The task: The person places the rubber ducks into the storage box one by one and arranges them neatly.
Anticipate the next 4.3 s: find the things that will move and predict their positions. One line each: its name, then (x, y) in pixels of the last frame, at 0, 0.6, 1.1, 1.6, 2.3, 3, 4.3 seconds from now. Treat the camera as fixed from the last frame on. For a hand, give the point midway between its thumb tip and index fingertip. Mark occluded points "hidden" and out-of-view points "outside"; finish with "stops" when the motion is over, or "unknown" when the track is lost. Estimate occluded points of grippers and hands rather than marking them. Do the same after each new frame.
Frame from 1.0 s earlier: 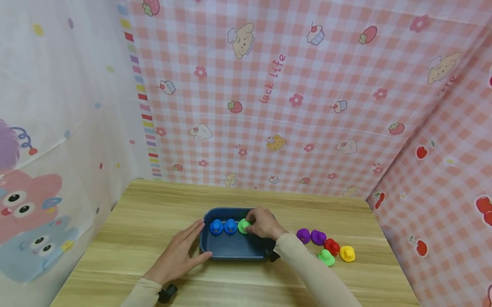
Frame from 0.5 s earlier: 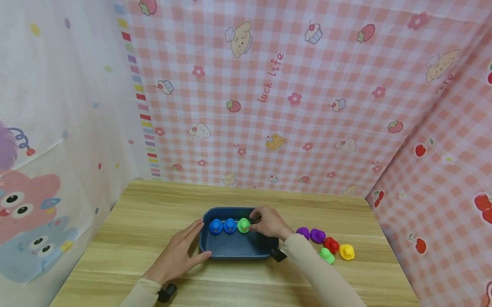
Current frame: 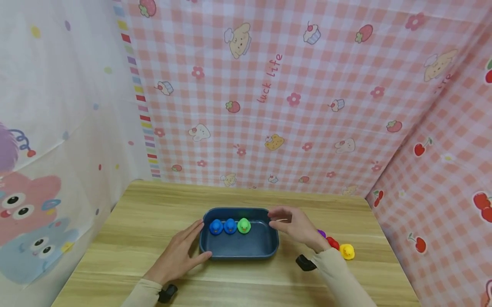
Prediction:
yellow rubber duck: (347, 252) (347, 252) (347, 252) (347, 252) (347, 252) (346, 251) (347, 240)
right hand: (267, 216) (308, 222) (329, 227) (345, 237) (341, 244) (340, 245) (341, 235)

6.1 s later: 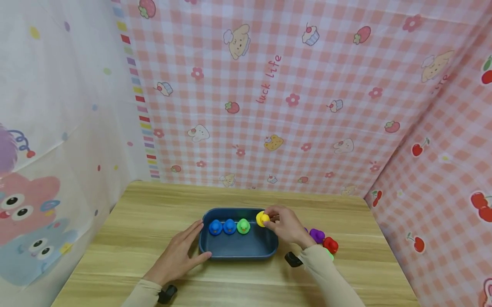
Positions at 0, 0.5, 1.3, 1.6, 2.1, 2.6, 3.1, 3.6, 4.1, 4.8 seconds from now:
right hand: (261, 217) (259, 218) (256, 223) (254, 223) (255, 223) (261, 218) (275, 219) (295, 222) (299, 228) (298, 230)

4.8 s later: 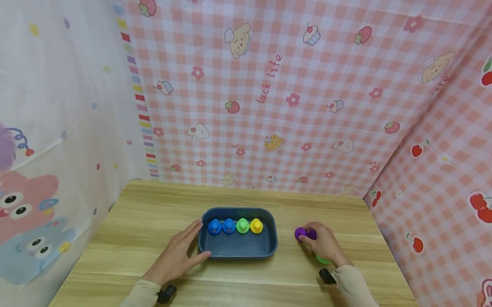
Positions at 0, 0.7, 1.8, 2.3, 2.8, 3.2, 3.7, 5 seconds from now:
purple rubber duck: (301, 234) (300, 225) (266, 225) (246, 232) (230, 236) (220, 240) (215, 246) (213, 244)
right hand: (297, 230) (297, 223) (265, 224) (245, 229) (229, 233) (220, 236) (215, 241) (216, 238)

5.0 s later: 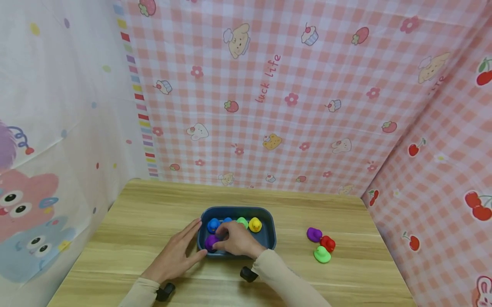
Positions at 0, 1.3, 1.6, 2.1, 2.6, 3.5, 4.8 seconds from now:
purple rubber duck: (314, 235) (314, 235) (314, 235) (314, 235) (314, 234) (312, 233) (300, 222)
right hand: (215, 237) (288, 223) (304, 222) (312, 223) (312, 229) (307, 230) (297, 221)

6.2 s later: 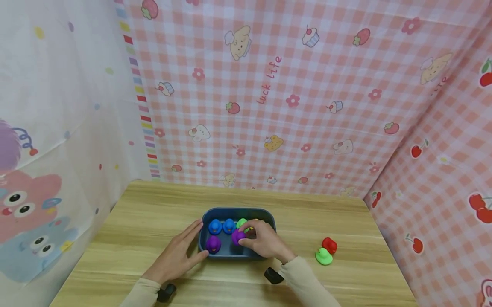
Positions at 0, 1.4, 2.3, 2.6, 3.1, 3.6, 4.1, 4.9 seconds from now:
purple rubber duck: (239, 237) (228, 245) stops
right hand: (237, 234) (226, 241) (230, 234) (237, 232) (264, 229) (301, 229) (318, 240) (315, 248)

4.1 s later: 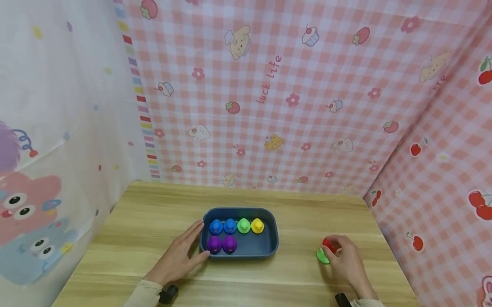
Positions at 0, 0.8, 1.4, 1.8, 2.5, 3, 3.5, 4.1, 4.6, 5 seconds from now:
green rubber duck: (323, 256) (323, 254) (320, 253) (313, 245) (295, 232) (276, 231) (256, 236) (247, 240) (245, 243) (244, 244)
right hand: (319, 239) (316, 247) (313, 246) (308, 239) (291, 232) (272, 228) (254, 232) (245, 237) (242, 239) (241, 241)

